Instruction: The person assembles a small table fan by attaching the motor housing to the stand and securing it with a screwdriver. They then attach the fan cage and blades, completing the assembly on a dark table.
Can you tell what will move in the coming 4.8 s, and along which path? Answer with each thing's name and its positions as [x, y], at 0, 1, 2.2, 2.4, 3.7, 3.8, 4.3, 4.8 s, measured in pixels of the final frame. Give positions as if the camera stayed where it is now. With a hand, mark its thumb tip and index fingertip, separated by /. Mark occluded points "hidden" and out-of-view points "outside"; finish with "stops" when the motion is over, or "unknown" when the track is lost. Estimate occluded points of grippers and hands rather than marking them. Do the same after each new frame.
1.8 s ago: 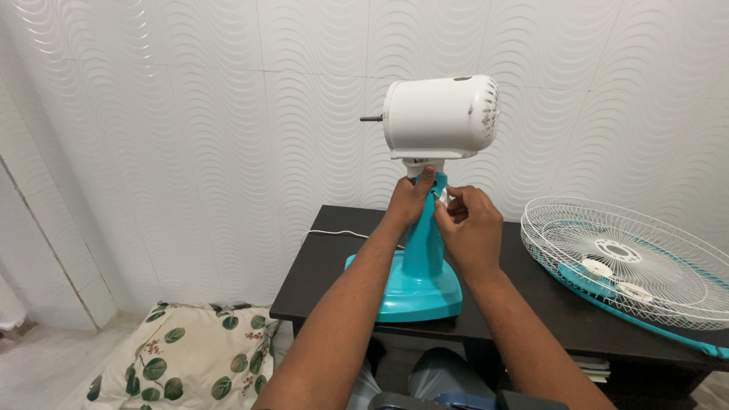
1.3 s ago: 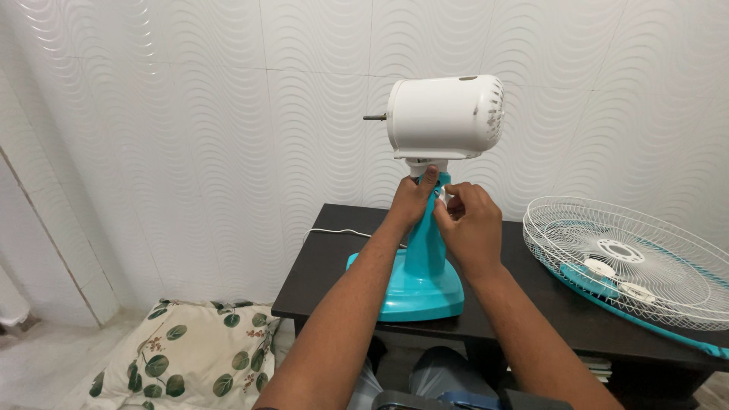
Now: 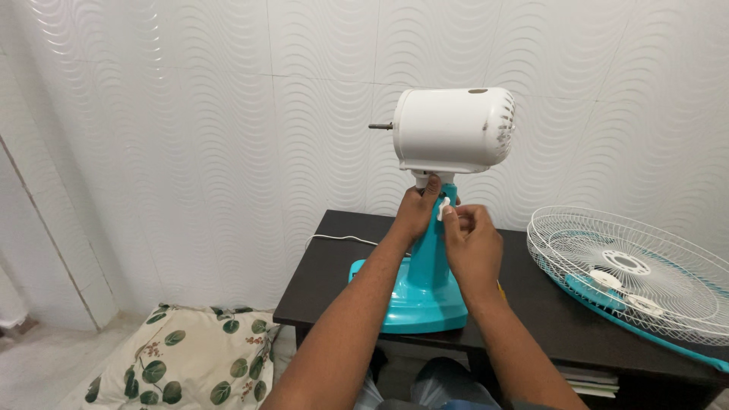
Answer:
teal table fan body with white motor housing: [434, 222] [435, 224] [434, 223] [434, 222] [441, 229] stops
left hand: [433, 178]/[450, 201] [431, 177]/[444, 197] [431, 178]/[451, 199] [433, 178]/[447, 197] [435, 192]/[421, 186] [431, 201]/[416, 193] [451, 219]/[452, 199] [443, 205]/[426, 204]
right hand: [449, 209]/[454, 214] [449, 213]/[459, 210] [451, 206]/[436, 221] [453, 215]/[456, 211] [416, 256]/[436, 231] [419, 255]/[437, 233] [416, 262]/[437, 233] [414, 261]/[438, 232]

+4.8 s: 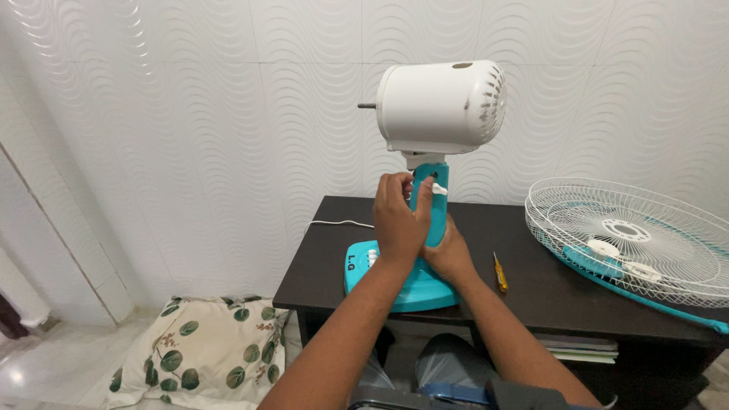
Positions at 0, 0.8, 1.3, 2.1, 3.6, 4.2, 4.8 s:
teal table fan body with white motor housing: [437, 207] [438, 199] [439, 198] [436, 192] [426, 188] [425, 193] [428, 187]
left hand: [431, 182]/[413, 182] [433, 174]/[417, 196] [446, 194]/[442, 179] [439, 194]/[436, 176] [437, 198]/[435, 179] [454, 184]/[422, 205] [438, 189]/[427, 184]
right hand: [408, 241]/[432, 211] [412, 201]/[448, 187] [418, 200]/[445, 187] [415, 203]/[442, 188] [413, 198]/[438, 186] [406, 204]/[437, 189] [409, 206]/[432, 191]

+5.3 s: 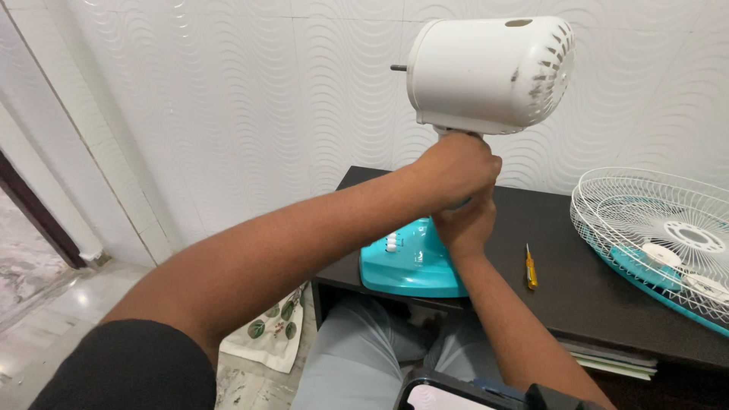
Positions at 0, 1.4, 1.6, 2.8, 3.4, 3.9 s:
teal table fan body with white motor housing: [461, 171] [456, 160] [457, 163] [454, 181] [457, 196] [459, 206]
white wing knob: hidden [456, 169] [458, 172] [467, 168] [486, 165] [484, 174]
left hand: [478, 181]/[475, 172] [475, 155]/[481, 184] [478, 165]/[467, 200] [477, 136]/[495, 131] [493, 132]/[490, 138] [489, 143]/[485, 153]
right hand: [425, 193]/[473, 171] [445, 191]/[456, 184] [447, 190]/[471, 171] [429, 193]/[472, 169] [468, 189]/[498, 161] [479, 178]/[487, 168]

